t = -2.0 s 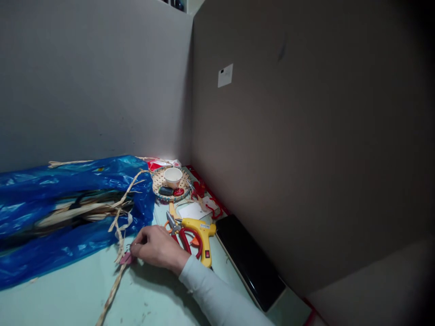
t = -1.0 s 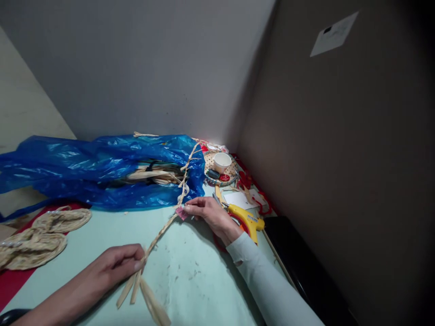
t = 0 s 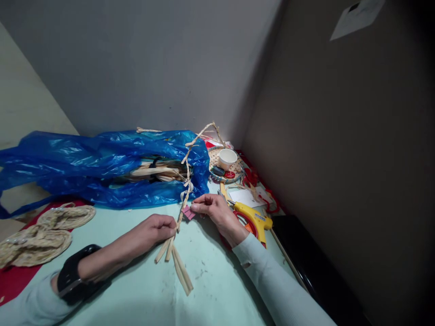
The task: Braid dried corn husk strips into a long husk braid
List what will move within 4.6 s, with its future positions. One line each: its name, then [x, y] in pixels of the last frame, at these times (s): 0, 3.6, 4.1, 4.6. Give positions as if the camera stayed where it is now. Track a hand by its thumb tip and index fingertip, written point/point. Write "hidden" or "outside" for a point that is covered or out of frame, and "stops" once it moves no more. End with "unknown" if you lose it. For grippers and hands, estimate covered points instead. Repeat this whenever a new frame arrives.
long corn husk braid: [186, 199] [219, 160] [201, 188] [232, 166]
right hand: [189, 208]/[191, 207] [249, 77]/[251, 71] [210, 123]/[203, 123] [156, 172]/[153, 173]

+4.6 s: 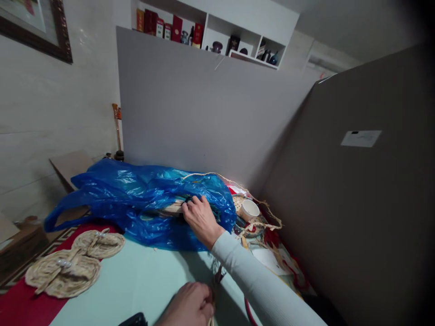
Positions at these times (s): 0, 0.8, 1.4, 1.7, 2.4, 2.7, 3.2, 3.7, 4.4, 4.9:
long corn husk braid: [262, 224] [250, 233] [238, 242] [235, 247] [236, 252] [235, 253] [234, 256] [234, 257] [236, 260] [234, 263]
narrow corn husk strip: hidden [240, 280] outside outside outside outside outside outside outside outside
right hand: [189, 213]/[185, 212] [232, 246]/[226, 248] outside outside outside outside [232, 321]/[224, 322] [227, 322]/outside [228, 315]/outside [232, 324]/outside

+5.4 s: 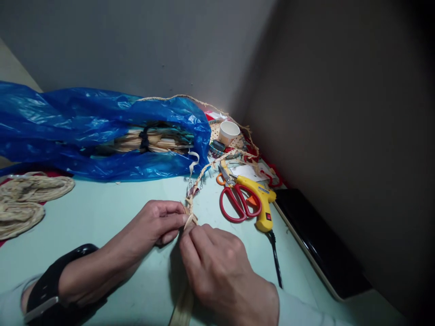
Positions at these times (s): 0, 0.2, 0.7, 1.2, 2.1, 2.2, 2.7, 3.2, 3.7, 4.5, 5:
narrow corn husk strip: [184, 303] [184, 303] [259, 315] [252, 310] [238, 302] [235, 299] [243, 303] hidden hidden [171, 279] [166, 285]
left hand: [194, 217]/[189, 230] [196, 216]/[191, 229] [195, 219]/[195, 226] [194, 221]/[190, 228] [184, 258]/[205, 243] [188, 256]/[204, 249] [202, 218]/[195, 216] [203, 229]/[196, 225] [198, 223]/[190, 234] [198, 230]/[199, 224] [193, 226]/[199, 242]

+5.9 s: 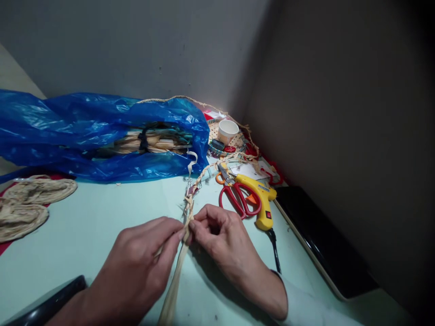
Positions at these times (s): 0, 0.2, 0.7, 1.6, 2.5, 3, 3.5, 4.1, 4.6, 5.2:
long corn husk braid: [203, 172] [203, 171] [208, 168] [211, 173] [195, 176] [189, 206] [186, 203] [189, 204] [193, 178] [193, 178]
narrow corn husk strip: [174, 285] [176, 284] [180, 280] [155, 293] hidden hidden hidden hidden hidden hidden
left hand: [184, 232]/[186, 244] [182, 246]/[188, 252] [186, 230]/[191, 233] [205, 229]/[190, 235] [196, 225]/[188, 232] [197, 227]/[189, 229] [195, 228]/[189, 231] [186, 228]/[196, 230] [155, 160]/[163, 150] [150, 145]/[149, 136]
right hand: [188, 223]/[190, 236] [188, 224]/[186, 235] [189, 223]/[192, 230] [199, 235]/[196, 233] [194, 183]/[196, 195] [159, 152]/[161, 144] [167, 152]/[168, 142] [173, 155]/[174, 147] [170, 155]/[171, 147] [188, 142]/[185, 145]

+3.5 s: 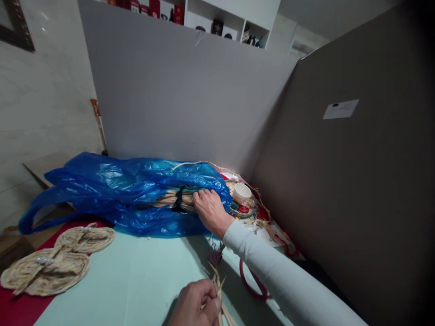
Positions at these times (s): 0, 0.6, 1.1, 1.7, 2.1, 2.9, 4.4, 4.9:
long corn husk braid: [217, 272] [219, 273] [227, 247] stops
wide corn husk leaf: hidden hidden hidden [196, 200] [198, 194] [213, 190] [202, 189] [202, 190]
pale corn husk strip: hidden hidden hidden hidden hidden [213, 197] [180, 209] [172, 187]
left hand: [222, 303]/[215, 307] [212, 303]/[219, 306] [190, 220]/[195, 211] [179, 200]/[179, 192] [169, 197]/[169, 189] [201, 212]/[202, 210] [195, 207]/[194, 206] [183, 187]/[181, 187]
right hand: [194, 209]/[195, 200] [199, 213]/[200, 206] [197, 213]/[198, 205] [215, 205]/[211, 206] [228, 202]/[222, 200] [251, 202]/[258, 206] [222, 202]/[223, 203] [226, 203]/[224, 203]

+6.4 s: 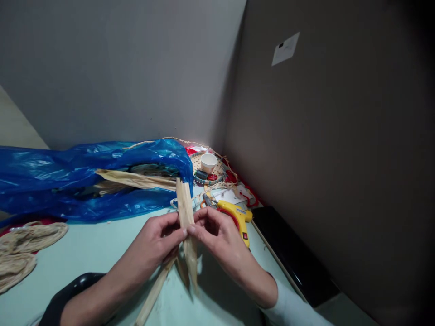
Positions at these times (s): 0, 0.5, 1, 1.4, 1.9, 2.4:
long corn husk braid: [219, 186] [219, 186] [219, 186] [219, 186] [219, 186] [186, 211]
pale corn husk strip: [188, 231] [187, 236] [167, 212] [162, 210] [176, 239] [196, 215]
short corn husk strip: hidden hidden [277, 193] [248, 214] [259, 233] [259, 233]
left hand: [199, 233]/[200, 230] [192, 230]/[192, 240] [178, 210]/[174, 216] [175, 209]/[169, 212] [190, 237]/[188, 257] [184, 247]/[179, 252]
right hand: [187, 227]/[192, 227] [187, 231]/[191, 236] [269, 203]/[271, 219] [246, 214]/[238, 216] [193, 249]/[178, 232] [199, 218]/[202, 241]

